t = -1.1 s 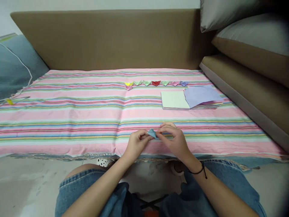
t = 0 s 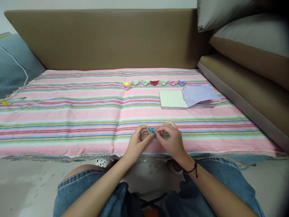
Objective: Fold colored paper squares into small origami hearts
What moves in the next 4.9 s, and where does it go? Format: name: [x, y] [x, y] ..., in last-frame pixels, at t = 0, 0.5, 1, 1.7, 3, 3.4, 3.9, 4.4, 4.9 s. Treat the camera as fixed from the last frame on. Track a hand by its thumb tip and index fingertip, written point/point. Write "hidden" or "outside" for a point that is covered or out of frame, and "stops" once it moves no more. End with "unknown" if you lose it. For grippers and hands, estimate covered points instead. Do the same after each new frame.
light blue origami piece: [152, 131] [152, 134] [151, 135] [149, 134] [152, 137] [150, 136] [150, 134] [151, 131] [153, 129]
left hand: [153, 133]/[150, 129] [149, 132]/[151, 127] [149, 134]/[147, 129] [148, 133]/[147, 134] [152, 138]/[154, 137] [151, 137]/[148, 139] [154, 136]/[147, 138] [149, 130]/[143, 133] [149, 129]/[146, 130]
right hand: [158, 131]/[156, 134] [158, 131]/[157, 134] [155, 132]/[154, 137] [151, 136]/[150, 135] [156, 135]/[157, 141] [155, 135]/[155, 142] [156, 133]/[152, 135] [157, 129]/[157, 122] [155, 133]/[157, 129]

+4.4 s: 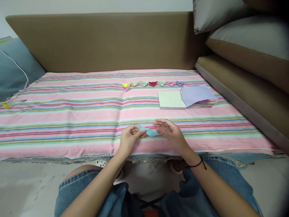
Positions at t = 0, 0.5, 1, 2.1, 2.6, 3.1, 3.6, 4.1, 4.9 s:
left hand: [148, 130]/[142, 134] [147, 130]/[144, 131] [147, 132]/[147, 128] [150, 135]/[150, 130] [146, 128]/[147, 126] [148, 134]/[149, 134] [147, 134]/[150, 134] [148, 135]/[149, 132] [150, 129]/[151, 131]
right hand: [156, 129]/[155, 122] [153, 133]/[156, 129] [155, 131]/[153, 127] [155, 133]/[153, 135] [159, 128]/[158, 126] [156, 132]/[152, 133] [156, 134]/[151, 130] [155, 131]/[153, 133] [156, 128]/[154, 124]

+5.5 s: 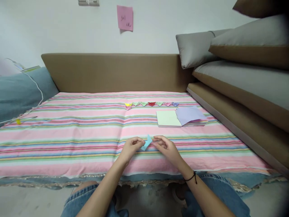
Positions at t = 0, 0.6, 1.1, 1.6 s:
light blue origami piece: [147, 142] [148, 142] [150, 141] [152, 139]
left hand: [146, 141]/[145, 144] [147, 141]/[146, 145] [149, 142]/[148, 143] [152, 146]/[146, 141]

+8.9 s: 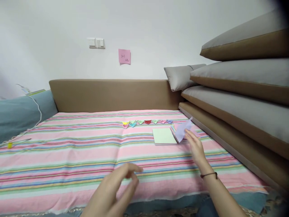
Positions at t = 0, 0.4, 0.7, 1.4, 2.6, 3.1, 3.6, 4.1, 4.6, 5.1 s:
lavender paper square: [182, 130] [151, 158] [150, 169] [151, 165] [152, 168] [152, 170] stops
right hand: [184, 136]/[183, 131] [162, 180]/[155, 176] [163, 184]/[156, 179] [162, 160]/[163, 164] [162, 159]/[163, 162] [161, 163]/[162, 161] [156, 173]/[152, 168] [157, 173]/[152, 167] stops

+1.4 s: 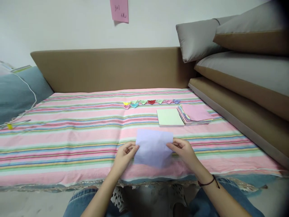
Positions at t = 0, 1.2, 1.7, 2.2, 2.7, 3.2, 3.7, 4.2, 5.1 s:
lavender paper square: [154, 148] [155, 152] stops
left hand: [139, 145]/[139, 148] [142, 144]/[141, 145] [142, 147]/[144, 144] [151, 156]/[156, 150] [151, 157]/[155, 149] [152, 158]/[155, 149] [152, 158]/[155, 148] [152, 159]/[154, 147] [151, 159]/[152, 146]
right hand: [167, 144]/[167, 147] [166, 143]/[167, 145] [164, 145]/[165, 143] [159, 154]/[155, 149] [159, 154]/[154, 148] [160, 154]/[154, 147] stops

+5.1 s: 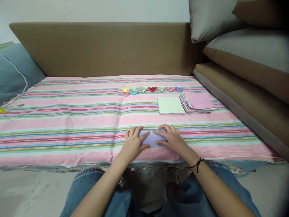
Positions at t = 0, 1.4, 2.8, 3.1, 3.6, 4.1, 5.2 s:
lavender paper square: [152, 139] [150, 140] [150, 137] [149, 140] [154, 145] [154, 136] [153, 136]
left hand: [149, 145]/[150, 133] [147, 152]/[150, 137] [145, 138]/[141, 137] [141, 140]/[139, 128] [135, 159]/[143, 143] [142, 142]/[139, 146] [161, 156]/[161, 138]
right hand: [157, 141]/[153, 132] [156, 150]/[152, 137] [156, 139]/[154, 138] [164, 140]/[160, 145] [171, 144]/[164, 144] [168, 142]/[167, 146] [164, 136]/[169, 142]

